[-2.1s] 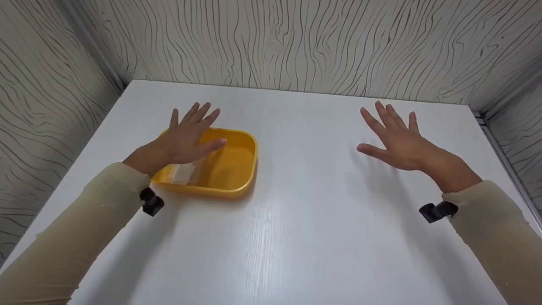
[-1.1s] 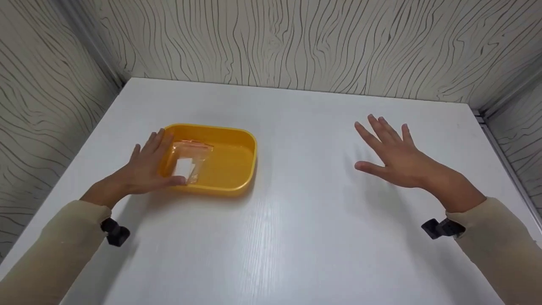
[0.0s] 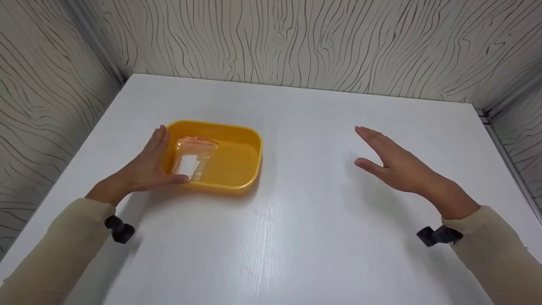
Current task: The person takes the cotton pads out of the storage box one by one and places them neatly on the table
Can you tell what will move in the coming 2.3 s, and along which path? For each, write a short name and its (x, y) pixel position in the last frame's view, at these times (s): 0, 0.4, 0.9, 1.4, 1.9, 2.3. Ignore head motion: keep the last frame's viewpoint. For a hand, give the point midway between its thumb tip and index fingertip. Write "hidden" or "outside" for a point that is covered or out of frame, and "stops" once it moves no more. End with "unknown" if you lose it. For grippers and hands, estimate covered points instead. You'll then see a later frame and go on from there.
yellow plastic storage box: (212, 156) (212, 156) (220, 159) (228, 161) (237, 164) hidden
cotton pad in clear zip bag: (193, 159) (193, 159) (200, 162) (207, 164) (215, 166) hidden
right hand: (361, 153) (360, 152) (362, 150) (360, 152) (350, 145) (334, 143)

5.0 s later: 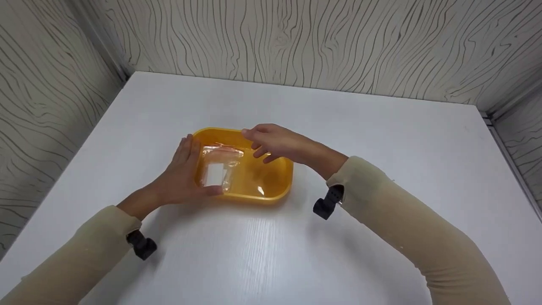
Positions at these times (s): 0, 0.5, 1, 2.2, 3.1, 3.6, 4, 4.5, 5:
right hand: (251, 144) (244, 144) (237, 141) (228, 154) (221, 156) (221, 152) (223, 152) (224, 150) (225, 148)

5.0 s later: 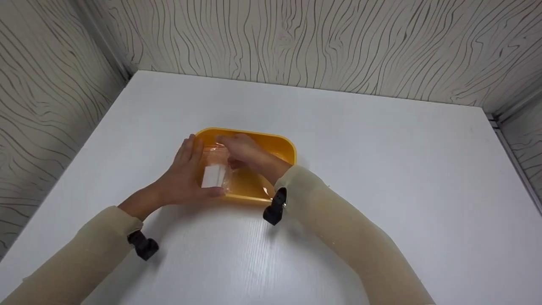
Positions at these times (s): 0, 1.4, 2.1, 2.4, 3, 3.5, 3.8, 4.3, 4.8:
cotton pad in clear zip bag: (216, 169) (216, 170) (215, 171) (217, 169) (217, 167) (220, 165) (223, 163) (230, 160) (236, 158)
right hand: (228, 149) (219, 165) (219, 170) (219, 164) (225, 165) (228, 163) (230, 160) (237, 157) (242, 154)

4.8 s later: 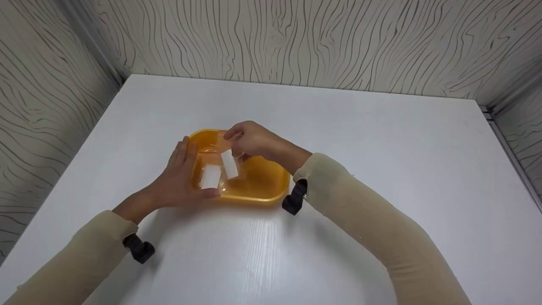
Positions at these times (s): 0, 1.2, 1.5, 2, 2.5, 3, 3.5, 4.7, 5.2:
cotton pad in clear zip bag: (230, 158) (258, 159) (264, 161) (283, 164) (299, 163) (324, 164) (353, 163) (397, 168) (416, 173)
right hand: (236, 154) (262, 155) (269, 155) (289, 161) (308, 161) (330, 162) (358, 161) (400, 165) (420, 170)

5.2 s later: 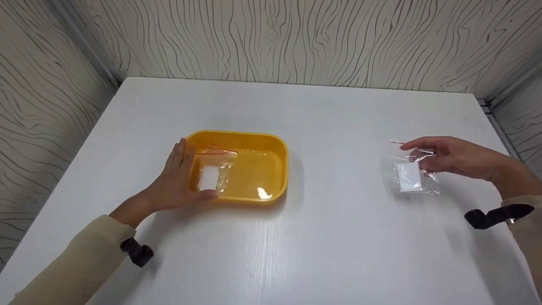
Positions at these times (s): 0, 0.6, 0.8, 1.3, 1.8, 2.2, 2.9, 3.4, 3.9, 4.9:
cotton pad in clear zip bag: (414, 169) (433, 172) (437, 173) (440, 178) (438, 182) (434, 181) (431, 176) stops
right hand: (418, 166) (437, 168) (441, 170) (443, 173) (439, 172) (440, 177) (437, 170) (438, 169) (439, 166) (439, 153)

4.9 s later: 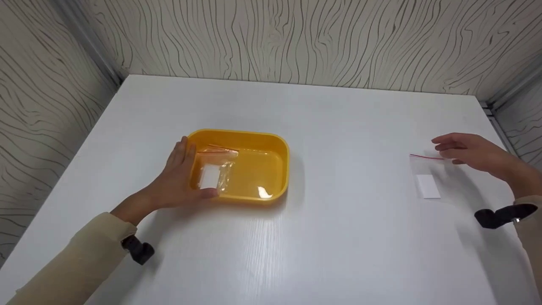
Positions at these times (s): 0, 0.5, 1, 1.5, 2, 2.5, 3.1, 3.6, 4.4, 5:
right hand: (440, 155) (440, 151) (432, 147) (426, 141) (418, 145) (409, 144) (399, 145) (387, 143) (370, 142) (350, 142)

